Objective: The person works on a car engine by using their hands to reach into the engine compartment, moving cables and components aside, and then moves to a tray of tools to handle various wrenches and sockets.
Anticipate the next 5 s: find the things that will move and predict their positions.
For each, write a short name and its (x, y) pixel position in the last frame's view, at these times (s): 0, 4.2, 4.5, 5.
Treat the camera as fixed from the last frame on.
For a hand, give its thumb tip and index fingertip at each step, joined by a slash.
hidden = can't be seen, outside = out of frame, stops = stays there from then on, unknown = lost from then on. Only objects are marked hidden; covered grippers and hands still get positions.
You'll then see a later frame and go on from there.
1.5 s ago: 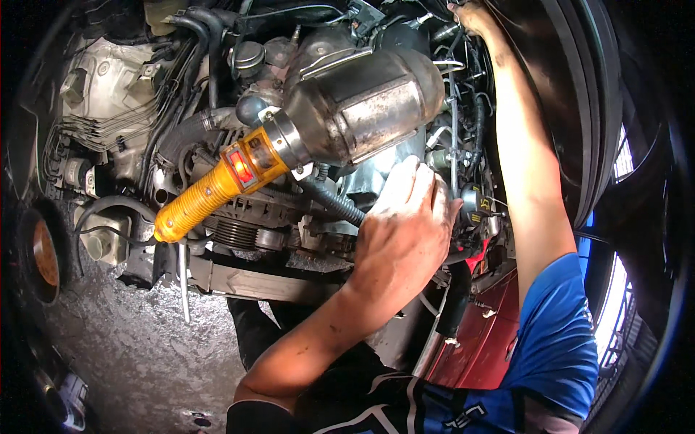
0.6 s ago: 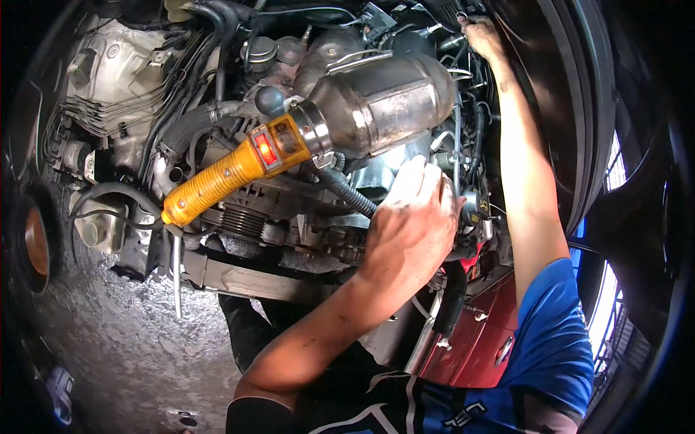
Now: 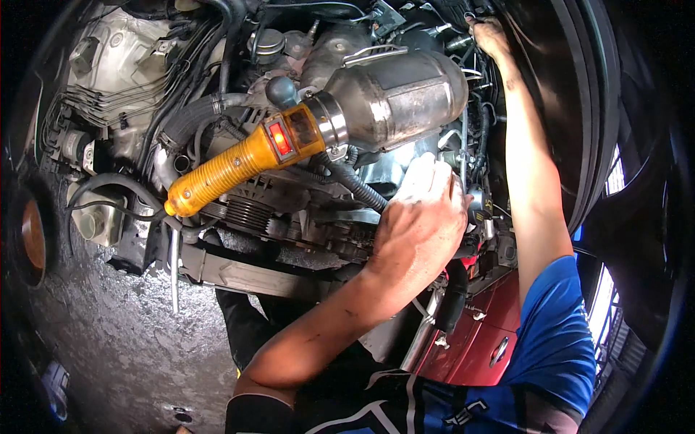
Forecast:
left hand: (464, 204)/(447, 190) (462, 45)/(456, 44) (465, 42)/(455, 38) (453, 28)/(444, 22)
right hand: (465, 15)/(471, 29) (461, 21)/(469, 24) (467, 27)/(469, 24) (472, 33)/(472, 27)

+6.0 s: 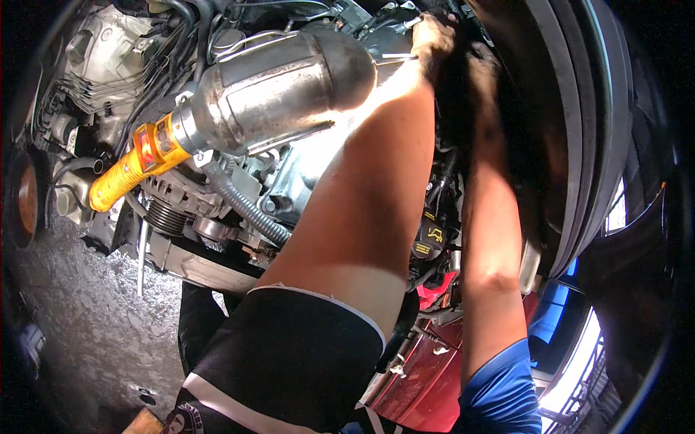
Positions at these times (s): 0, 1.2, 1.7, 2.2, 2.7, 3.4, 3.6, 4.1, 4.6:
small metal ring wrench: hidden hidden hidden hidden (465, 204) (306, 307) (300, 305) (303, 317) (231, 294)
left hand: (451, 34)/(440, 30) (452, 39)/(444, 34) (439, 45)/(424, 27) (468, 112)/(456, 94) (471, 220)/(468, 188) (321, 311)/(308, 294) (311, 314)/(303, 288) (307, 321)/(300, 290) (234, 297)/(231, 260)
right hand: (462, 54)/(467, 46) (459, 57)/(467, 42) (460, 92)/(468, 75) (467, 168)/(457, 158) (459, 225)/(453, 214) (438, 273)/(440, 271) (430, 268)/(432, 269) (487, 287)/(485, 281) (601, 208)/(613, 197)

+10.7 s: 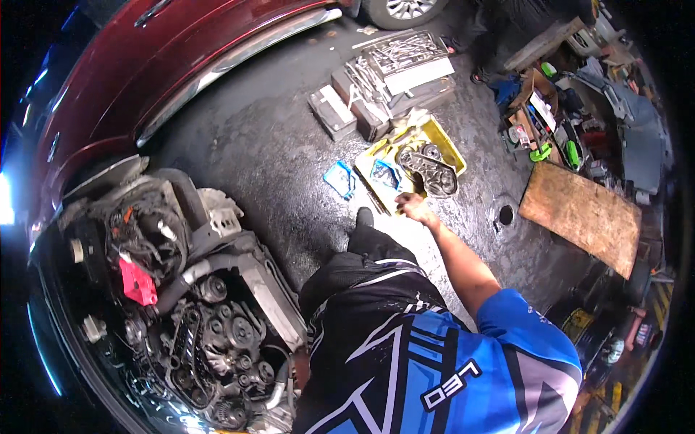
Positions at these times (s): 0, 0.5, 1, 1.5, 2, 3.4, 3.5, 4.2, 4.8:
small metal ring wrench: hidden hidden hidden (199, 134) (220, 99) (344, 31) (347, 32) hidden hidden
left hand: (292, 338)/(296, 341) (281, 283)/(280, 289) (245, 190)/(247, 198) (205, 127)/(203, 136) (226, 101)/(224, 110) (346, 32)/(344, 36) (352, 34)/(349, 38) (398, 65)/(407, 69) (411, 60)/(414, 61)
right hand: (393, 208)/(392, 204) (441, 209)/(436, 211) (426, 206)/(420, 207) (350, 132)/(354, 142) (368, 139)/(369, 142) (366, 92)/(369, 100) (373, 89)/(379, 98) (391, 81)/(399, 89) (391, 81)/(398, 90)

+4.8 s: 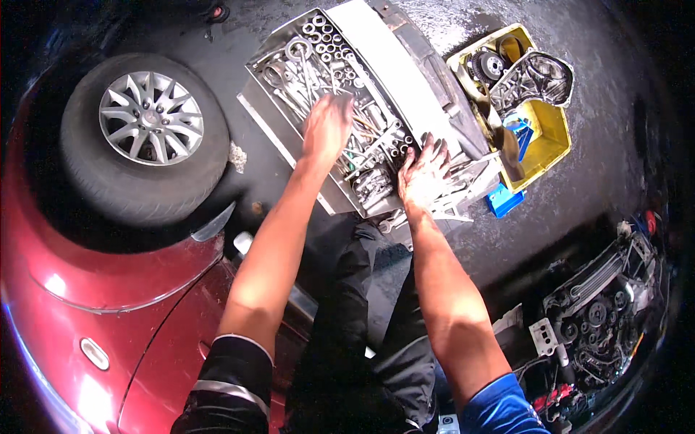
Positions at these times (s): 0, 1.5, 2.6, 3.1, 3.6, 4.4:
long heavy steel ring wrench: (298, 105) (304, 106) (319, 97) (320, 103) stops
left hand: (354, 103)/(347, 92) (343, 122)/(335, 128) (383, 109)/(345, 83) (352, 127)/(343, 112) (325, 100)/(314, 83) (267, 89)/(255, 99)
right hand: (412, 149)/(433, 135) (419, 164)/(433, 136) stops

